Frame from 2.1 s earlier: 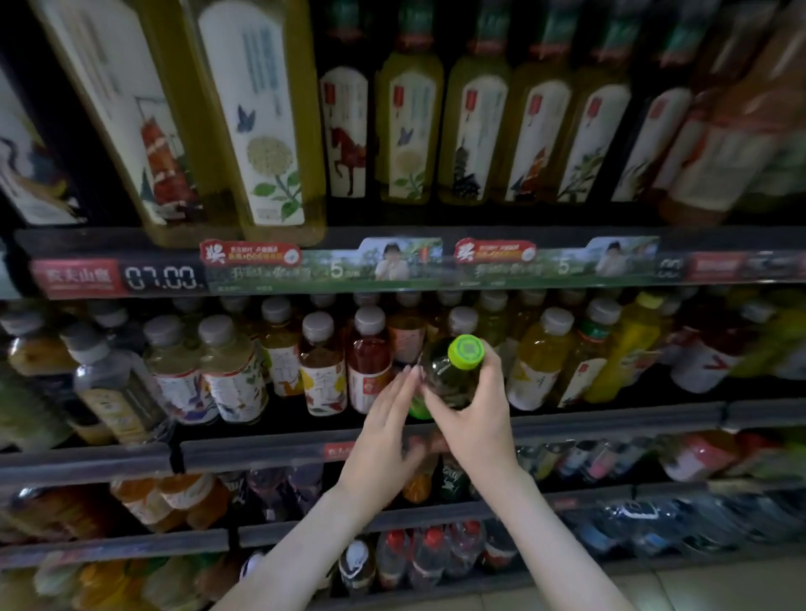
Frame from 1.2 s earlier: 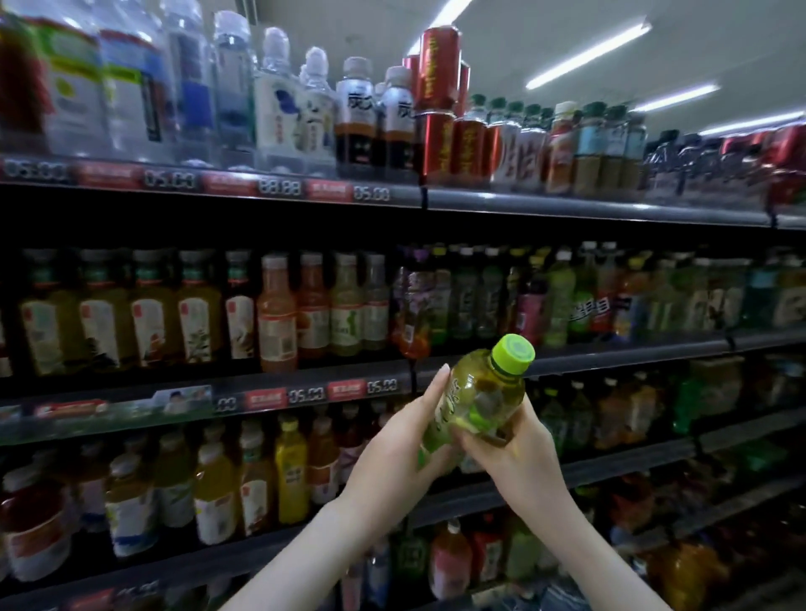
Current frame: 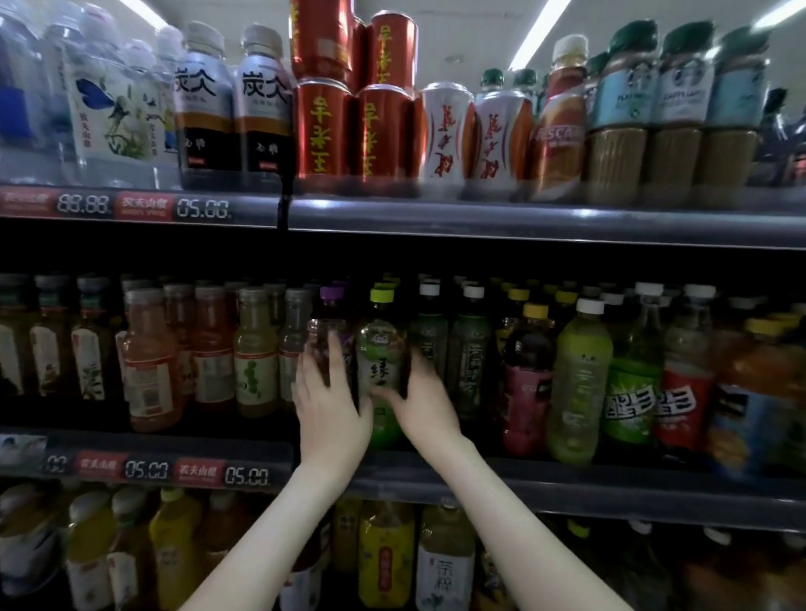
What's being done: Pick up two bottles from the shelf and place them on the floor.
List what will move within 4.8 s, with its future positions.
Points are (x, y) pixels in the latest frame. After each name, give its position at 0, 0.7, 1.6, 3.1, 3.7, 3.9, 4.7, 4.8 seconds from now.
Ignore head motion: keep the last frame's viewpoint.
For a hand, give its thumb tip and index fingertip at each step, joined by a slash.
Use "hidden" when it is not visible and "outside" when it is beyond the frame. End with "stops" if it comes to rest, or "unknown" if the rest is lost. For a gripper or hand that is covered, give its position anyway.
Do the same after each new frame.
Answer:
pale green drink bottle with white cap: (579, 382) (576, 379) (382, 408) outside outside outside outside outside
left hand: (366, 391)/(333, 329) (540, 384)/(537, 326) (376, 470)/(349, 372) (695, 542)/(684, 474) outside outside outside outside
right hand: (376, 384)/(401, 349) (559, 377)/(574, 311) (350, 428)/(375, 348) outside outside outside outside outside

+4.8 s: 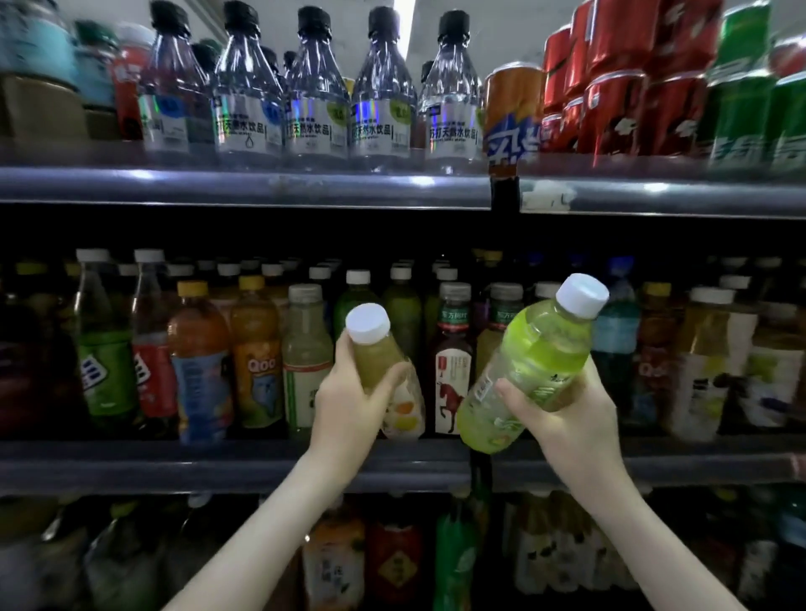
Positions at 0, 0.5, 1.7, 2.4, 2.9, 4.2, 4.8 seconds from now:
pale green drink bottle with white cap: (529, 368) (411, 354) stops
slim yellow juice bottle with citrus label: (384, 374) (266, 350) outside (638, 563) (657, 554) stops
slim yellow juice bottle with passion fruit label: (699, 365) (699, 365) (699, 365) (699, 365) (699, 365) (619, 577) (574, 556)
left hand: (407, 369)/(364, 325) (263, 326)/(237, 293) outside/(582, 544) (600, 595)/(589, 560) (697, 457)/(695, 423) outside/(598, 559) (600, 601)/(555, 548)
right hand: (496, 387)/(525, 354) (379, 365)/(415, 334) outside/(576, 588) (637, 590)/(620, 548) (712, 491)/(704, 484) outside/(622, 582) (614, 587)/(621, 566)

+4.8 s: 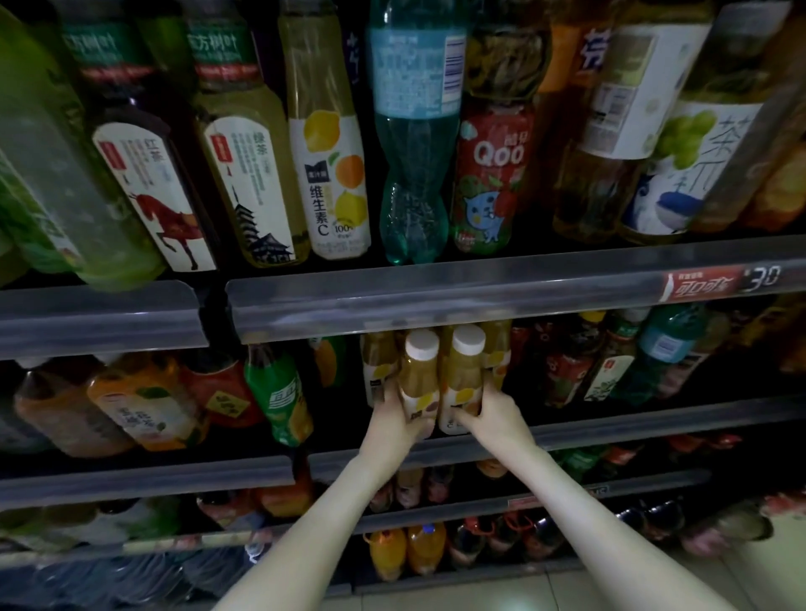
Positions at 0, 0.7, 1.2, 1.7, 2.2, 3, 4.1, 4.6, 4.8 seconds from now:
slim yellow juice bottle with citrus label: (325, 132) (325, 132) (331, 135) (376, 217) (515, 361) (537, 399) (508, 374) stops
teal soda bottle with blue cap: (662, 349) (662, 349) (662, 349) (662, 349) (662, 349) (662, 349) (662, 349) (658, 348) (679, 363)
left hand: (433, 419)/(404, 375) (379, 318)/(369, 269) (363, 140)/outside (372, 259)/(329, 171) (486, 448)/(459, 344) (425, 419)/(390, 363) (652, 278)/(696, 200) (599, 394)/(621, 338) (598, 414)/(596, 371)
right hand: (449, 407)/(466, 387) (397, 369)/(401, 308) (431, 178)/(448, 62) (327, 236)/(332, 147) (528, 346)/(524, 323) (524, 407)/(533, 361) outside (640, 338)/(688, 307) (658, 356)/(691, 329)

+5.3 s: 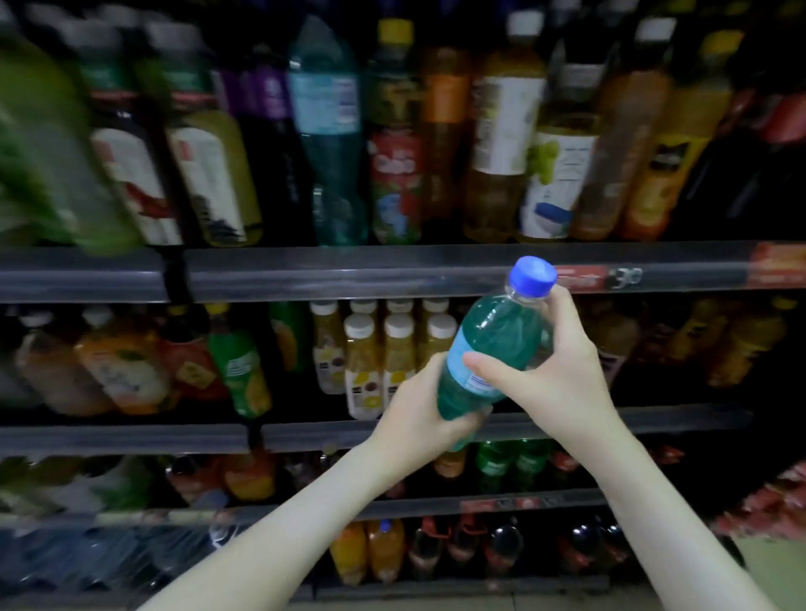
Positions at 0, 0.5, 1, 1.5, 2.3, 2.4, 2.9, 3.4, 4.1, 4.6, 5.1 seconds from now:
teal soda bottle with blue cap: (494, 349) outside outside (247, 126) (374, 99) (425, 103) (550, 108) (589, 101) (404, 142) stops
red Qoo bottle with yellow cap: (395, 136) (395, 136) (395, 136) (395, 136) (395, 136) (395, 136) (395, 136) (409, 134) (278, 156) (470, 355) (516, 393)
left hand: (471, 408)/(461, 358) outside (13, 227)/(22, 177) (244, 218)/(239, 119) (275, 166)/(266, 93) (317, 167)/(284, 76) (431, 164)/(424, 74) (440, 181)/(427, 95) (304, 170)/(235, 50) (487, 399)/(493, 328) (482, 405)/(496, 365)
right hand: (454, 362)/(491, 284) outside outside (199, 176)/(227, 125) (322, 119)/(375, 98) (368, 126)/(420, 103) (490, 141)/(531, 105) (507, 133)/(555, 100) (367, 146)/(429, 86) (445, 415)/(457, 357) (485, 420)/(513, 379)

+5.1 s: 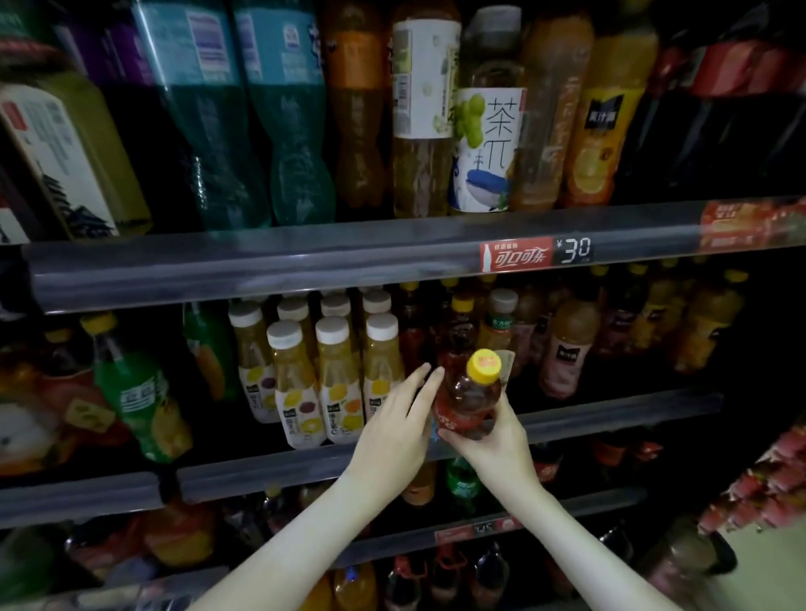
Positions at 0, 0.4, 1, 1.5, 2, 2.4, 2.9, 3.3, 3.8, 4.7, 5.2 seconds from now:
red Qoo bottle with yellow cap: (467, 397) (541, 389) (525, 387) (419, 364) (418, 356) (418, 356) (418, 356) (418, 356) hidden hidden hidden
yellow tea bottle with green neck band and leafy label: (499, 330) (499, 330) (499, 330) (499, 330) (499, 330) (499, 330) (510, 346) (450, 461) outside hidden hidden
left hand: (429, 415)/(439, 365) (486, 351)/(441, 301) (463, 367)/(448, 321) (393, 392)/(391, 340) (380, 411)/(389, 347) (420, 413)/(430, 351) (431, 433)/(439, 375) (421, 549)/(388, 474) outside unknown
right hand: (433, 432)/(461, 381) (509, 424)/(536, 384) (502, 426)/(526, 386) (406, 392)/(436, 357) (430, 407)/(418, 338) (489, 372)/(523, 319) (492, 368)/(517, 331) (415, 514)/(443, 434) outside unknown

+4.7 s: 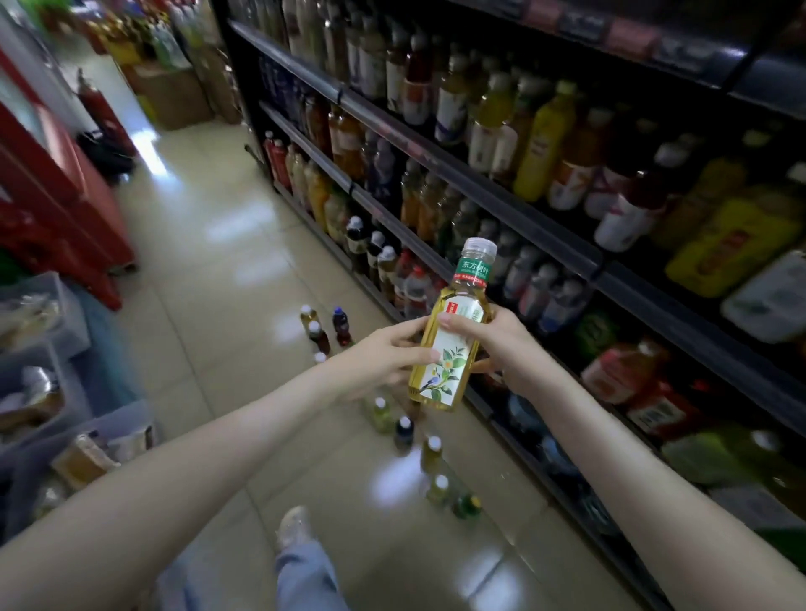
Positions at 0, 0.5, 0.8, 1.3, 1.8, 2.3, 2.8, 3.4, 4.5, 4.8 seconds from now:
yellow tea bottle with green neck band and leafy label: (453, 328) (307, 93) (296, 23) outside outside outside outside outside outside outside
left hand: (431, 347)/(435, 312) (306, 118)/(322, 101) (292, 46)/(311, 28) outside outside outside outside outside outside outside
right hand: (428, 309)/(437, 305) (328, 68)/(323, 90) (327, 2)/(309, 15) outside outside outside outside outside outside outside

